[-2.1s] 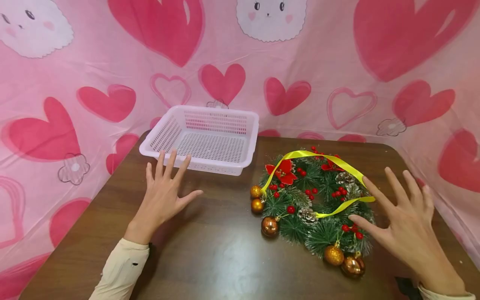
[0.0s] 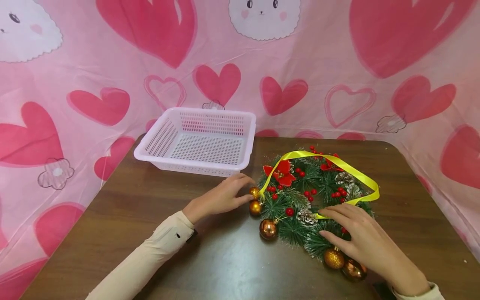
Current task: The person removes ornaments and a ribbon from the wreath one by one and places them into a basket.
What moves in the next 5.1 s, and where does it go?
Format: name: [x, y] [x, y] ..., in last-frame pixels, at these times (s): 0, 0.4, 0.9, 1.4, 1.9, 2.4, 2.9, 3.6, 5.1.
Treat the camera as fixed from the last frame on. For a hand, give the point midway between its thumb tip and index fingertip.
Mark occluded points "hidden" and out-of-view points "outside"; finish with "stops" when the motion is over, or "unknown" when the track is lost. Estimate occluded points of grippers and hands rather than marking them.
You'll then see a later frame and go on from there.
right hand: [321, 225] [322, 226] [323, 226] [324, 227] [324, 228] [325, 228] [324, 228] [324, 228] [284, 209]

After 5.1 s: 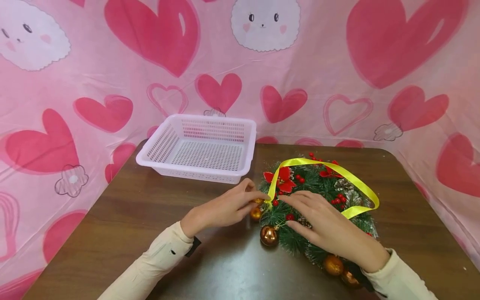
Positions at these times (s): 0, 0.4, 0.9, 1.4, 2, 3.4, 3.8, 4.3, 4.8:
small glittery gold bauble: [259, 201] [256, 201] [244, 191] [235, 173] [222, 159] [189, 145] [186, 147] [186, 150] hidden
left hand: [263, 205] [260, 205] [249, 195] [237, 175] [222, 160] [189, 146] [186, 147] stops
right hand: [284, 214] [271, 210] [276, 210] [312, 217] [334, 223] [333, 227] stops

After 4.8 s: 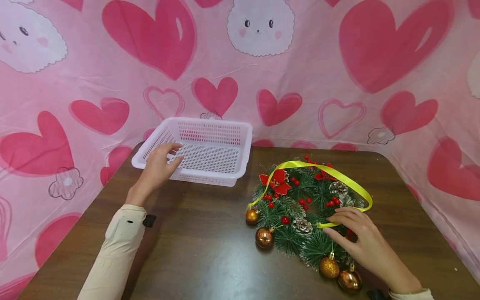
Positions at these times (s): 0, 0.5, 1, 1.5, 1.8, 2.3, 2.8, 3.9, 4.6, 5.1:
left hand: [180, 152] [191, 154] [209, 162] [228, 176] [238, 189] [242, 210] [253, 218] [253, 217] [254, 215] [257, 216]

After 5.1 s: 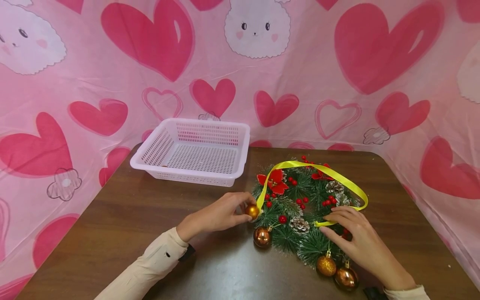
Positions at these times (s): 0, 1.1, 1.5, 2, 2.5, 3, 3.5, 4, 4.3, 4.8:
small satin gold bauble: [253, 212] [260, 206] [264, 210] [264, 205] [264, 211] [254, 216] [253, 219] [252, 203] [250, 196] [243, 187]
left hand: [255, 215] [262, 209] [267, 214] [267, 208] [266, 214] [258, 221] [257, 223] [254, 206] [251, 200] [245, 190]

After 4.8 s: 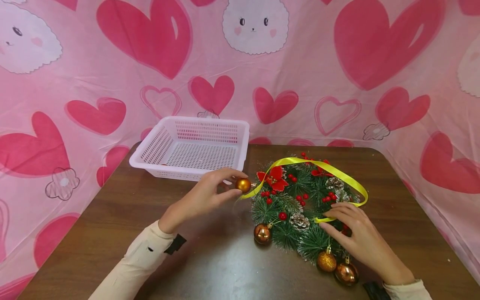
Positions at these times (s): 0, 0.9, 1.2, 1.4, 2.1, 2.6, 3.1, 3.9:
small satin gold bauble: [243, 185] [222, 164] [212, 156] [207, 153] [193, 149] [191, 150] [190, 152] [190, 165]
left hand: [245, 188] [223, 166] [211, 159] [206, 155] [190, 149] [189, 150] stops

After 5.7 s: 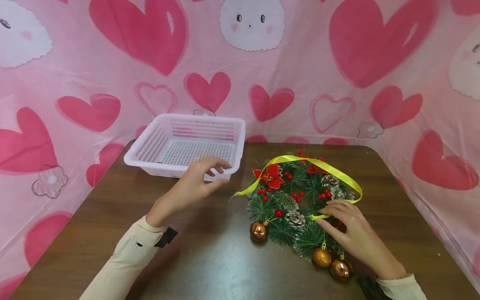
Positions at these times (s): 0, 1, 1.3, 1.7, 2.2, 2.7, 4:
shiny bronze bauble: [258, 231] [258, 231] [260, 230] [260, 230] [262, 228] [261, 224] [263, 222]
left hand: [229, 176] [260, 226] [264, 228] [267, 231] [267, 233] [268, 229] [270, 227]

